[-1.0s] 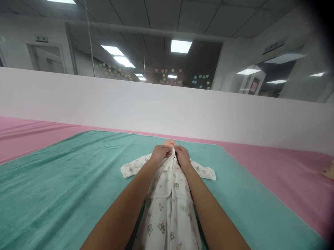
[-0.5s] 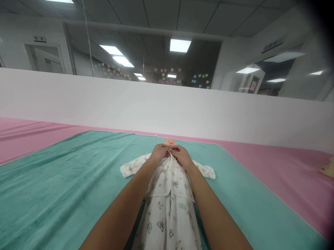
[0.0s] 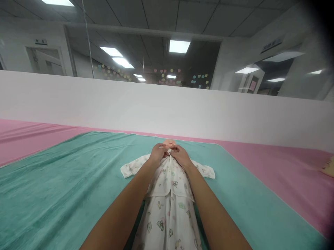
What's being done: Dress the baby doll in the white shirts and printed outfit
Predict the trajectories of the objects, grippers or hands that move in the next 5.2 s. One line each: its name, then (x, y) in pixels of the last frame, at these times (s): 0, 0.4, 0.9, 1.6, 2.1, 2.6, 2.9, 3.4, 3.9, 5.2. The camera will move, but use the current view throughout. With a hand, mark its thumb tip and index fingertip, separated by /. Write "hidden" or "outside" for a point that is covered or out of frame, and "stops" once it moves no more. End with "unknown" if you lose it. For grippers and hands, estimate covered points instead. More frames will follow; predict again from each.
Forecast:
left hand: (168, 149)/(167, 146) (167, 152)/(169, 150) (164, 160)/(167, 158) (170, 163)/(172, 161) (164, 161)/(166, 161) (169, 160)/(170, 158) (170, 161)/(170, 162) (172, 159)/(170, 164) stops
right hand: (172, 153)/(171, 148) (173, 155)/(171, 153) (173, 171)/(170, 163) (175, 162)/(174, 161) (168, 160)/(171, 160) (177, 157)/(176, 160) (174, 160)/(174, 160) (174, 161)/(173, 157) (174, 161)/(172, 157) (172, 163)/(169, 156)

